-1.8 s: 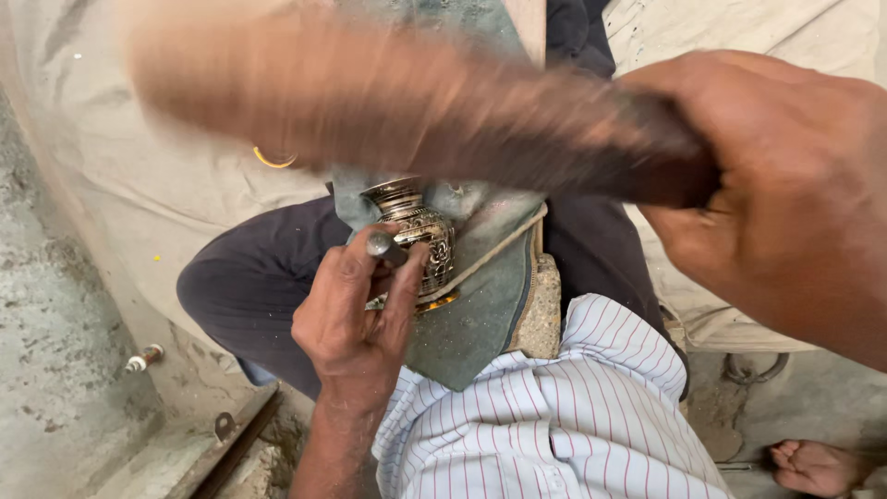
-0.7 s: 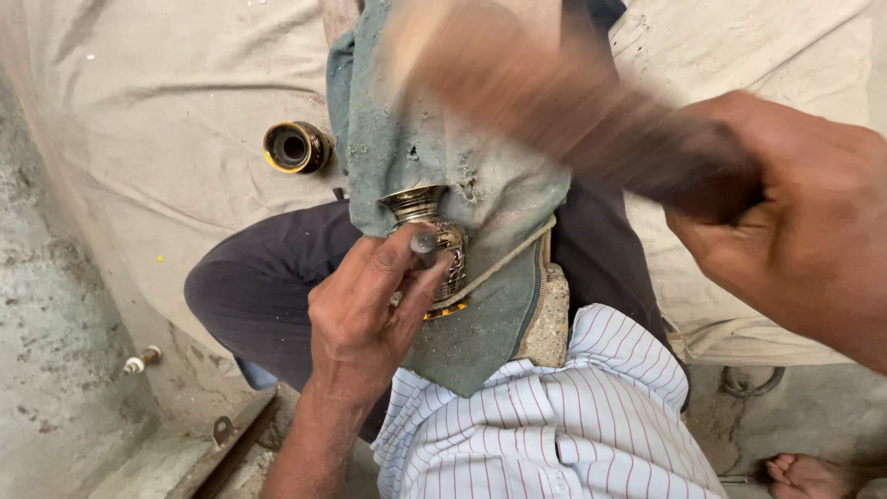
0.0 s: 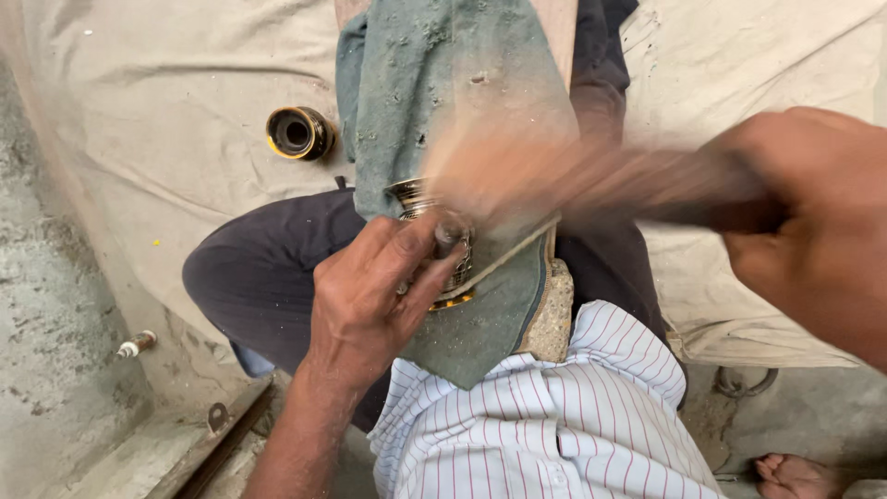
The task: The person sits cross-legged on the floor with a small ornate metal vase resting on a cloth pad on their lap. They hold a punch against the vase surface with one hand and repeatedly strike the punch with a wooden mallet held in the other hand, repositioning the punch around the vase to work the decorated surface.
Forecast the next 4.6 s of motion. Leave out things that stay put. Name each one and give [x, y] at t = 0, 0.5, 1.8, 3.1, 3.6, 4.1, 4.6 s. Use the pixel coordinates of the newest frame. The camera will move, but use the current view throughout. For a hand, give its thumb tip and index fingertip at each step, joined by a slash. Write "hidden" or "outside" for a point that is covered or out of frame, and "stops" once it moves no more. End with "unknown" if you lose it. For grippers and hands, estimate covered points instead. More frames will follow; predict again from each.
wooden mallet stick: [610, 183] [789, 125] [563, 62] [841, 154] [820, 201] [780, 205] [761, 187]
dark metal punch: [446, 238] [389, 239] [400, 238] [405, 232] [407, 228] [398, 219] [406, 219]
left hand: [456, 257]/[441, 210] [419, 258]/[385, 211] [399, 271]/[389, 214] [405, 266]/[408, 212] [407, 255]/[412, 199] [403, 246]/[407, 184] [403, 247]/[411, 199]
right hand: [705, 193]/[705, 170] [694, 221]/[730, 156] [559, 227]/[586, 172] [678, 266]/[697, 244] [663, 289]/[677, 260] [640, 269]/[666, 237] [623, 266]/[645, 238]

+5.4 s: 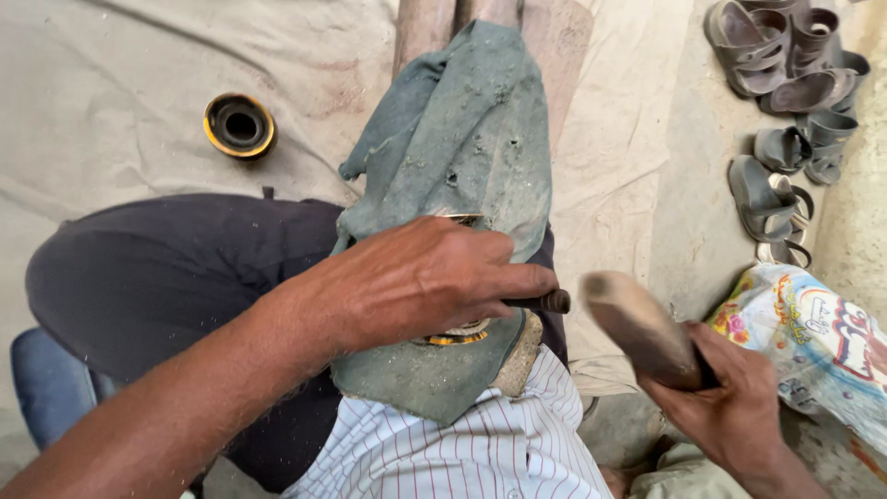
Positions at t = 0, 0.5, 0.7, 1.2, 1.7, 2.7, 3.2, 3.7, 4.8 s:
wooden mallet stick: [649, 333] [667, 345] [643, 347] [743, 383] [822, 418] [796, 279] [660, 310] [775, 324] [659, 348]
dark metal punch: [527, 301] [537, 306] [537, 309] [549, 314] [559, 312] [576, 272] [575, 278] [576, 283] [579, 295]
left hand: [506, 317]/[550, 281] [502, 315]/[550, 289] [509, 311]/[562, 291] [514, 328]/[563, 305] [533, 321]/[588, 303] [560, 302]/[584, 255] [560, 302]/[583, 260] [551, 313]/[595, 263] [543, 321]/[597, 282]
right hand: [638, 373]/[669, 337] [638, 370]/[669, 346] [643, 388]/[661, 361] [655, 373]/[675, 379] [695, 367]/[729, 375] [677, 377]/[699, 342] [670, 377]/[691, 345] [738, 355]/[719, 375] [658, 407]/[679, 381]

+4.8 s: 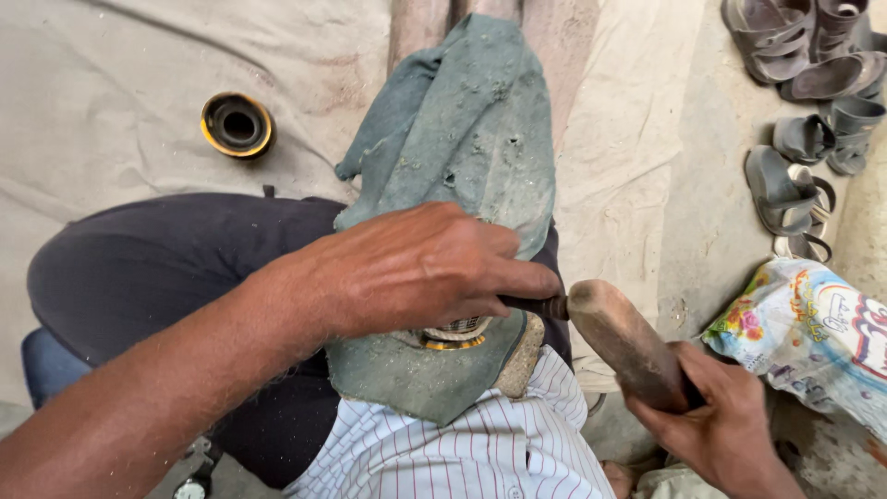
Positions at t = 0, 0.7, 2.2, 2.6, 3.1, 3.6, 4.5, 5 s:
wooden mallet stick: [631, 347] [797, 396] [790, 195] [591, 142] [513, 110] [538, 116] [579, 108] [561, 191]
dark metal punch: [529, 304] [536, 300] [430, 251] [440, 253] [444, 250] [448, 252] [451, 255] [448, 262]
left hand: [498, 326]/[545, 292] [512, 321]/[567, 296] [455, 263]/[434, 249] [472, 265]/[447, 231] [471, 266]/[444, 231] [474, 267]/[448, 228] [475, 268]/[453, 228] [475, 272]/[444, 255]
right hand: [627, 401]/[647, 377] [670, 365]/[693, 367] [665, 286]/[691, 248] [751, 169]/[734, 123] [746, 161]/[692, 87] [731, 180]/[681, 127] [732, 200]/[670, 136] [720, 199]/[672, 144]

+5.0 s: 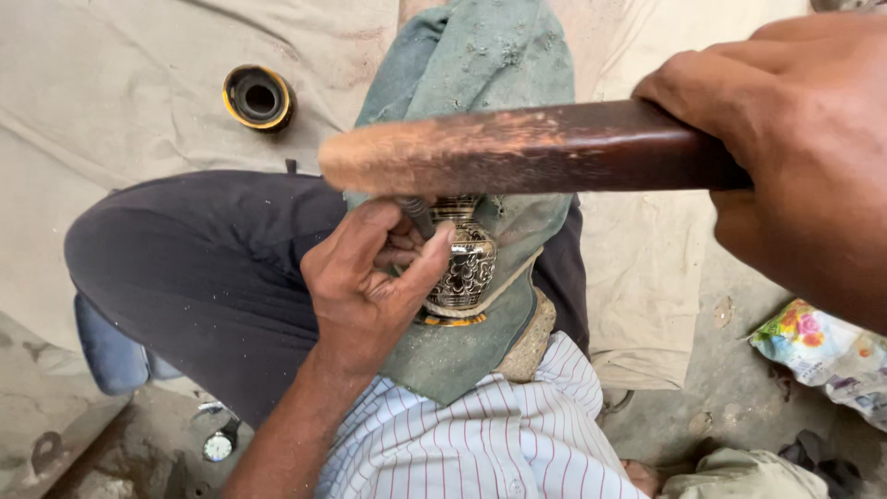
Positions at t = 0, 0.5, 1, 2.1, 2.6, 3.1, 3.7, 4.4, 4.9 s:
wooden mallet stick: [541, 150] [681, 80] [729, 148] [628, 156] [588, 265] [681, 156] [679, 235] [633, 248] [697, 238]
dark metal punch: [421, 222] [430, 249] [473, 234] [493, 264] [480, 315] [491, 284] [557, 226] [576, 243] [584, 241]
left hand: [449, 234]/[417, 214] [464, 258]/[447, 214] [494, 252]/[480, 210] [513, 269]/[497, 240] [503, 287]/[492, 270] [523, 274]/[510, 253] [549, 258]/[560, 202] [570, 269]/[589, 227] [572, 268]/[606, 217]
right hand: [715, 157]/[658, 94] [676, 181]/[696, 63] [665, 268]/[685, 214] [711, 226]/[722, 175] [741, 271]/[726, 231] [743, 207]/[753, 185] [607, 306]/[618, 274] [653, 296]/[655, 270] [655, 284]/[675, 261]

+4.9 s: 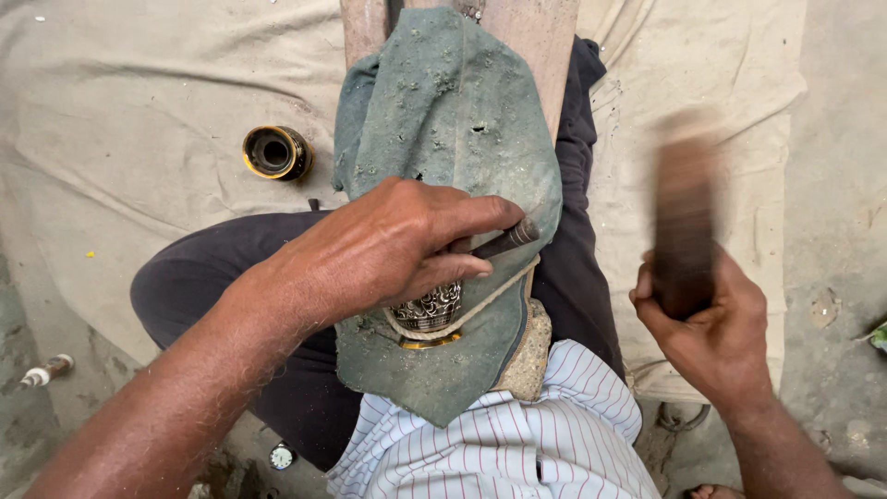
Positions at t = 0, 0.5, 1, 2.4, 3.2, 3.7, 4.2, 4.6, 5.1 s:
wooden mallet stick: [685, 222] [734, 232] [623, 280] [637, 289] [650, 264] [612, 261] [650, 274] [621, 288] [702, 298]
dark metal punch: [496, 245] [495, 249] [494, 255] [499, 258] [513, 228] [527, 254] [529, 263] [526, 267] [526, 270]
left hand: [486, 277]/[519, 216] [484, 281]/[524, 225] [469, 287]/[515, 240] [474, 290]/[532, 241] [511, 265]/[522, 218] [523, 286]/[549, 238] [519, 295]/[557, 242] [511, 298]/[560, 244] [505, 303]/[556, 248]
right hand: [642, 282]/[660, 253] [639, 306]/[653, 283] [638, 321]/[640, 300] [617, 340]/[627, 321] [608, 329]/[616, 304] [627, 330]/[632, 298] [620, 345]/[629, 310] [616, 348]/[622, 320] [621, 348]/[636, 324]

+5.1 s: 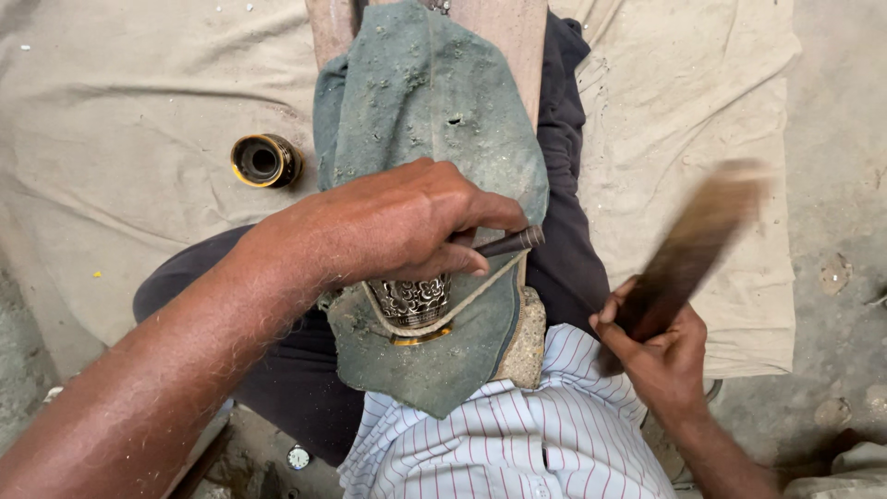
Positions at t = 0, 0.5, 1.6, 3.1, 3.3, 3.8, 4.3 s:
wooden mallet stick: [682, 263] [658, 274] [733, 261] [662, 250] [652, 253] [704, 254] [632, 270]
dark metal punch: [499, 247] [499, 248] [498, 234] [495, 237] [497, 242] [495, 245] [462, 267]
left hand: [480, 280]/[527, 224] [476, 283]/[528, 234] [481, 269]/[525, 216] [482, 270]/[509, 216] [482, 273]/[520, 219] [475, 279]/[519, 224] [469, 301]/[495, 249]
right hand: [607, 317]/[619, 293] [614, 330]/[619, 309] [621, 317]/[650, 290] [599, 325]/[615, 288] [593, 330]/[609, 297] [617, 316]/[639, 282] [593, 332]/[605, 299]

